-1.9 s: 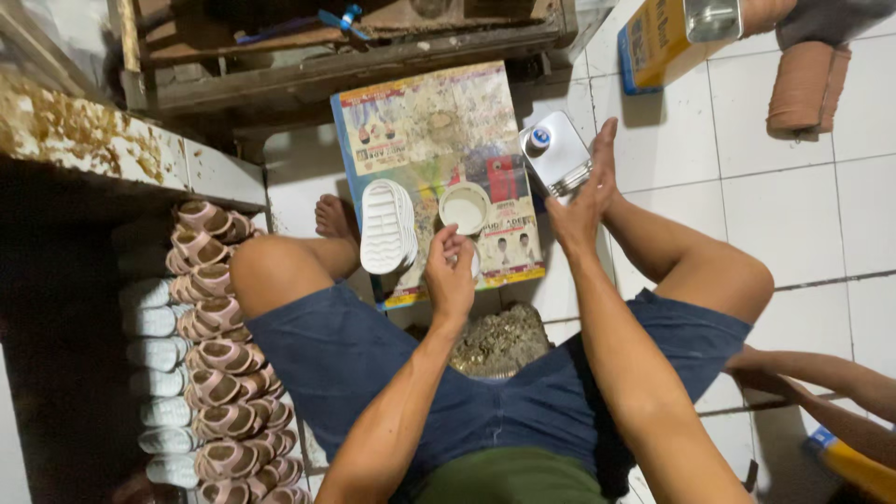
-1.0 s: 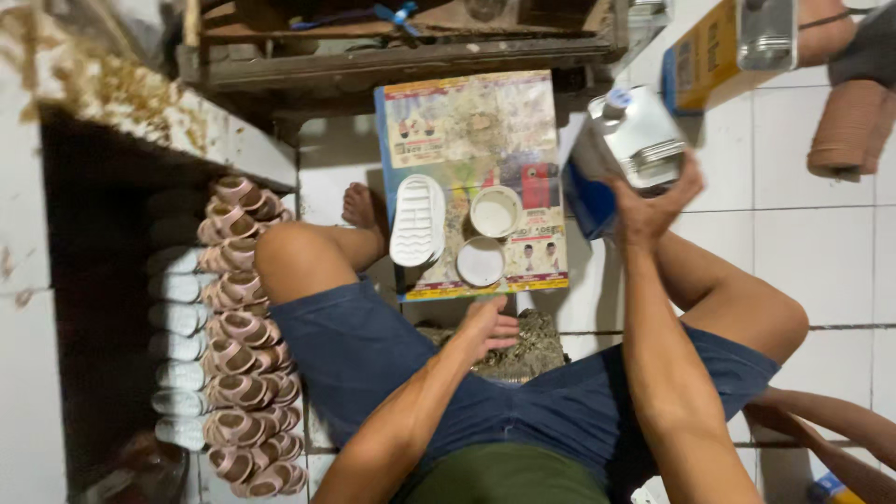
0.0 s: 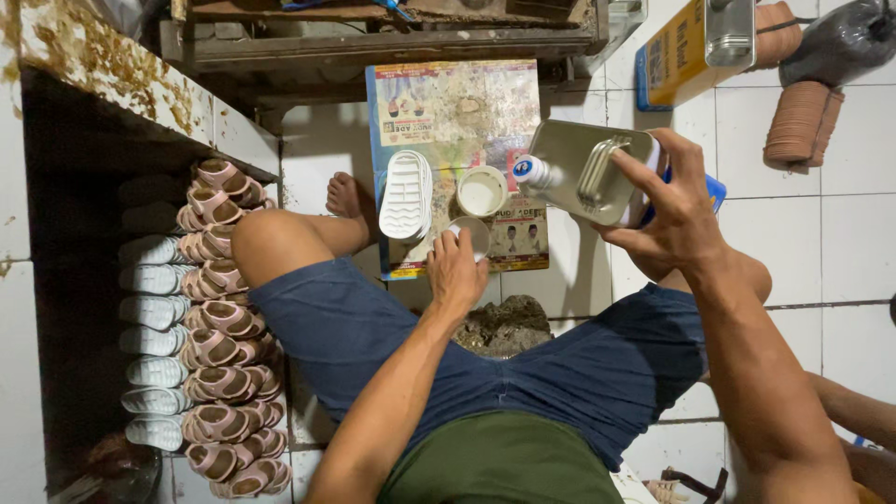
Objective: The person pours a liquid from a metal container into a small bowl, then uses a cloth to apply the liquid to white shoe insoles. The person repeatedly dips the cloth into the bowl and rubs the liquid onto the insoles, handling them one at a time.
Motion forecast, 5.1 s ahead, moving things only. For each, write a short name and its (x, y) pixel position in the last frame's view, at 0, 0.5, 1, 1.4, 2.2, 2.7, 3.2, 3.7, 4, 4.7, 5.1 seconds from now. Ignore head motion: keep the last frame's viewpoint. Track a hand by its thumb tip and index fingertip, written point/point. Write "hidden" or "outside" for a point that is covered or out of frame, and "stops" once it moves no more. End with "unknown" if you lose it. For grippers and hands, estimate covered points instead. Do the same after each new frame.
blue and silver metal can: (616, 179) (604, 185) (591, 180) (593, 185) (603, 185) (605, 189) (607, 183) (613, 181) (612, 180) stops
small blue and white screw cap: (525, 169) (531, 185) (530, 180) hidden hidden (397, 158) (394, 160) (398, 157) (399, 158) (405, 156) (410, 155)
left hand: (485, 262)/(468, 235) (530, 200)/(541, 164) (537, 196)/(526, 174) (551, 171)/(530, 168) (450, 114)/(447, 151) (397, 163)/(401, 140) (382, 158)/(385, 140) (383, 156)/(389, 140) (385, 155)/(389, 140) (388, 154)/(394, 139) (394, 153)/(400, 138)
right hand: (601, 236)/(614, 158) (602, 243)/(598, 167) (593, 242)/(607, 161) (599, 247)/(617, 163) (579, 237)/(586, 164) (582, 239)/(566, 165) (571, 239)/(549, 161) (567, 238)/(541, 165) (566, 241)/(535, 168) (560, 234)/(527, 165) (566, 235)/(531, 161)

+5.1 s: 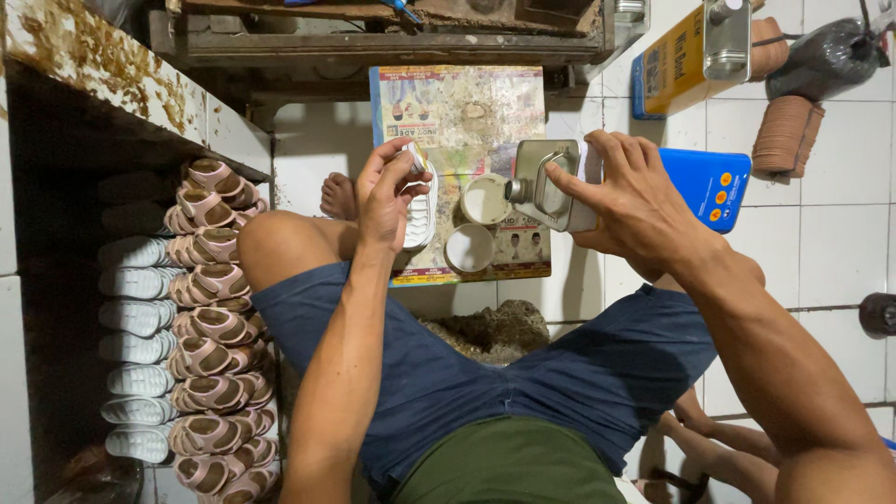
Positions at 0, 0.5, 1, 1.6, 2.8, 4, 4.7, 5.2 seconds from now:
blue and silver metal can: (627, 186) (633, 182) (631, 184) (627, 183) (587, 205) (723, 121) (653, 77) (645, 86)
small blue and white screw cap: (416, 158) (420, 156) (418, 154) (420, 156) (509, 195) (744, 28) (682, 22) (676, 36)
left hand: (404, 157)/(409, 141) (410, 158)/(412, 140) (409, 156)/(411, 138) (412, 158)/(413, 138) (517, 207)/(515, 180) (472, 277)/(467, 267) (466, 284)/(462, 282) (467, 280)/(466, 278)
right hand: (579, 246)/(548, 170) (583, 247)/(551, 172) (578, 246)/(546, 171) (576, 245)/(547, 168) (592, 263)/(611, 184) (752, 114)/(820, 100) (655, 58)/(700, 69) (640, 112)/(666, 90)

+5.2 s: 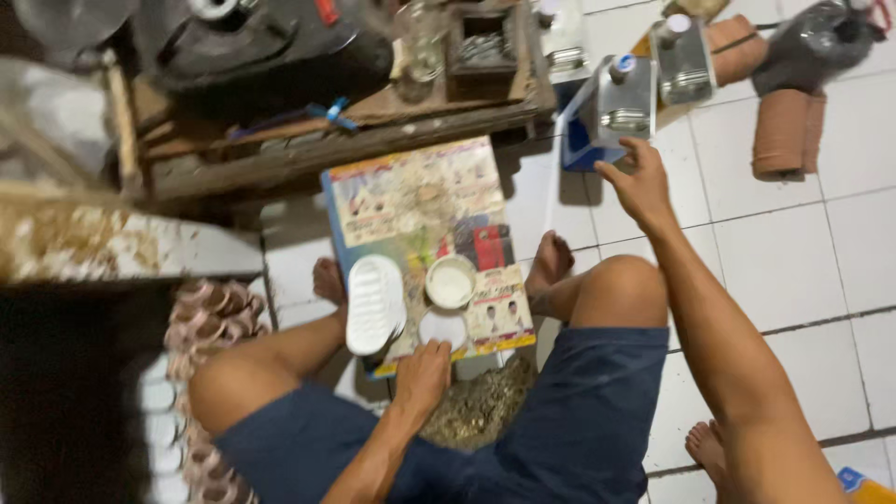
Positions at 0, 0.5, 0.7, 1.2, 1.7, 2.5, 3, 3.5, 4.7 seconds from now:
white ribbed shoe sole: (370, 304) (370, 304) (370, 304) (370, 304) (370, 304) (378, 309) (380, 328) (357, 361) (417, 368)
left hand: (444, 359)/(443, 357) (192, 468)/(192, 458) (301, 453)/(307, 450) (309, 423)/(315, 422) (176, 395)/(160, 384) (380, 295)/(366, 265) (386, 312)/(371, 283) (356, 364)/(363, 325) (425, 394)/(421, 333)
right hand: (588, 164)/(615, 134) (678, 331)/(677, 329) (553, 423)/(553, 423) (553, 423)/(553, 420) (765, 314)/(776, 300) (444, 309)/(447, 250) (444, 319)/(441, 273) (454, 320)/(471, 302) (461, 431)/(455, 347)

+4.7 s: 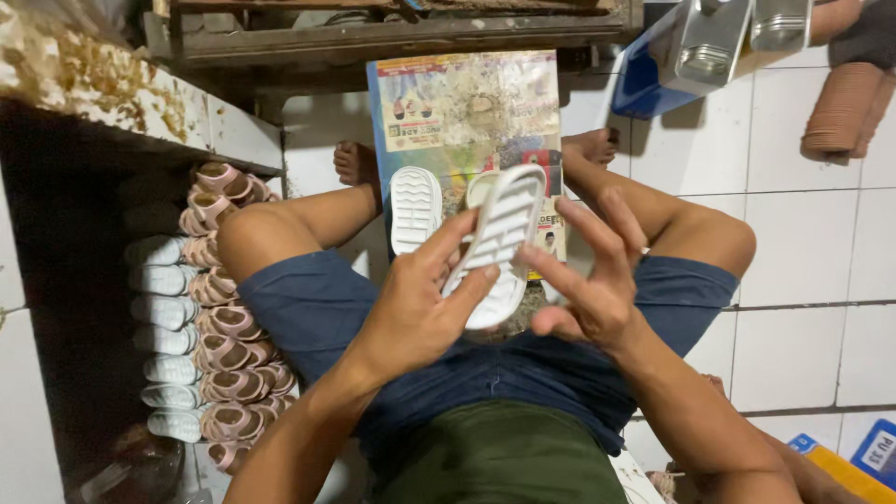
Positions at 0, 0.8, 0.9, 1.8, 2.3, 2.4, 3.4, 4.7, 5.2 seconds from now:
white ribbed shoe sole: (496, 246) (500, 179) (488, 176) (383, 243) (455, 283) (481, 300) (521, 242) (505, 263) (512, 276)
left hand: (499, 273)/(501, 213) (510, 209)/(485, 169) (506, 207)/(470, 160) (390, 242)/(398, 206) (463, 308)/(465, 231) (484, 323)/(497, 249) (525, 263)/(518, 178) (477, 230)/(506, 186) (473, 235)/(502, 202)
right hand: (528, 317)/(527, 238) (555, 327)/(554, 241) (529, 284)/(541, 207) (498, 236)/(508, 206) (543, 303)/(530, 247) (552, 350)/(531, 263) (548, 347)/(545, 266) (495, 348)/(500, 256) (476, 336)/(497, 228)

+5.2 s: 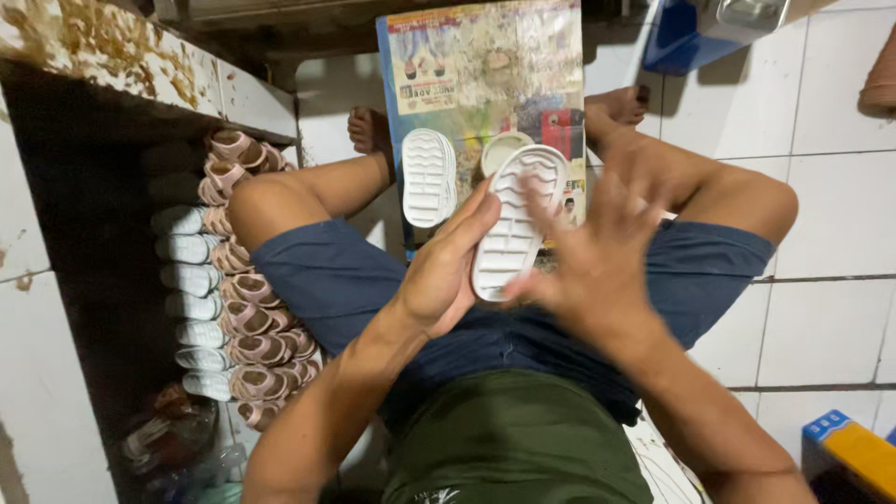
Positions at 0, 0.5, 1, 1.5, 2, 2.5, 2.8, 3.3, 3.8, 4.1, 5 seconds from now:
white ribbed shoe sole: (518, 223) (441, 190) (501, 252) (496, 238) (423, 46) (427, 54) stops
white ribbed shoe sole: (426, 178) (426, 178) (426, 178) (426, 178) (426, 178) (421, 164) (423, 166) (428, 172) (419, 170) (459, 233) (520, 176)
left hand: (482, 189)/(515, 156) (417, 157)/(474, 131) (462, 244)/(485, 190) (464, 215)/(500, 190) (401, 17)/(427, 11) (430, 165)/(412, 126) (432, 164)/(408, 122) (447, 165)/(461, 144) (450, 180)/(452, 111) (487, 235)/(491, 157) (531, 210)/(530, 146)
right hand: (486, 296)/(509, 183) (470, 349)/(469, 256) (504, 281)/(515, 181) (481, 270)/(494, 191) (539, 207)/(555, 159) (492, 184)/(500, 141) (500, 186)/(509, 143) (511, 179)/(525, 163) (516, 179)/(527, 170) (579, 251)/(569, 192) (573, 342)/(559, 246)

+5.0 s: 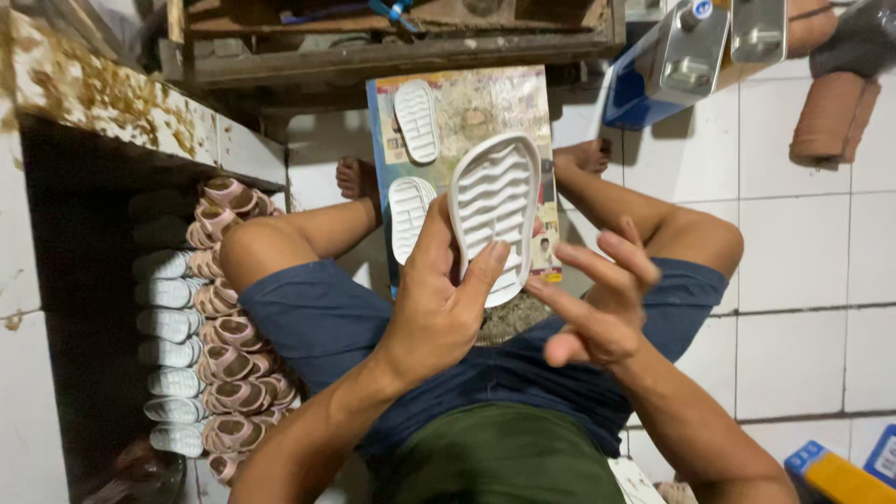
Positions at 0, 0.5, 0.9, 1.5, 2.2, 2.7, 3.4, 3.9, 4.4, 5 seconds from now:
white ribbed shoe sole: (496, 218) (491, 205) (391, 235) (482, 282) (510, 231) (452, 207) (476, 265) (463, 258) (478, 291) (456, 117)
left hand: (508, 250)/(505, 195) (470, 228)/(464, 197) (385, 236)/(384, 208) (488, 298)/(495, 243) (505, 255)/(490, 197) (468, 233)/(452, 181) (446, 242)/(478, 214) (426, 248)/(446, 202) (448, 273)/(467, 239) (413, 217)/(381, 169)
right hand: (551, 370)/(535, 282) (518, 304)/(496, 262) (482, 238)/(489, 204) (555, 399)/(509, 301) (553, 377)/(532, 295) (520, 329)/(498, 267) (470, 387)/(466, 286) (467, 359)/(480, 270) (463, 318)/(466, 248) (499, 265)/(506, 222)

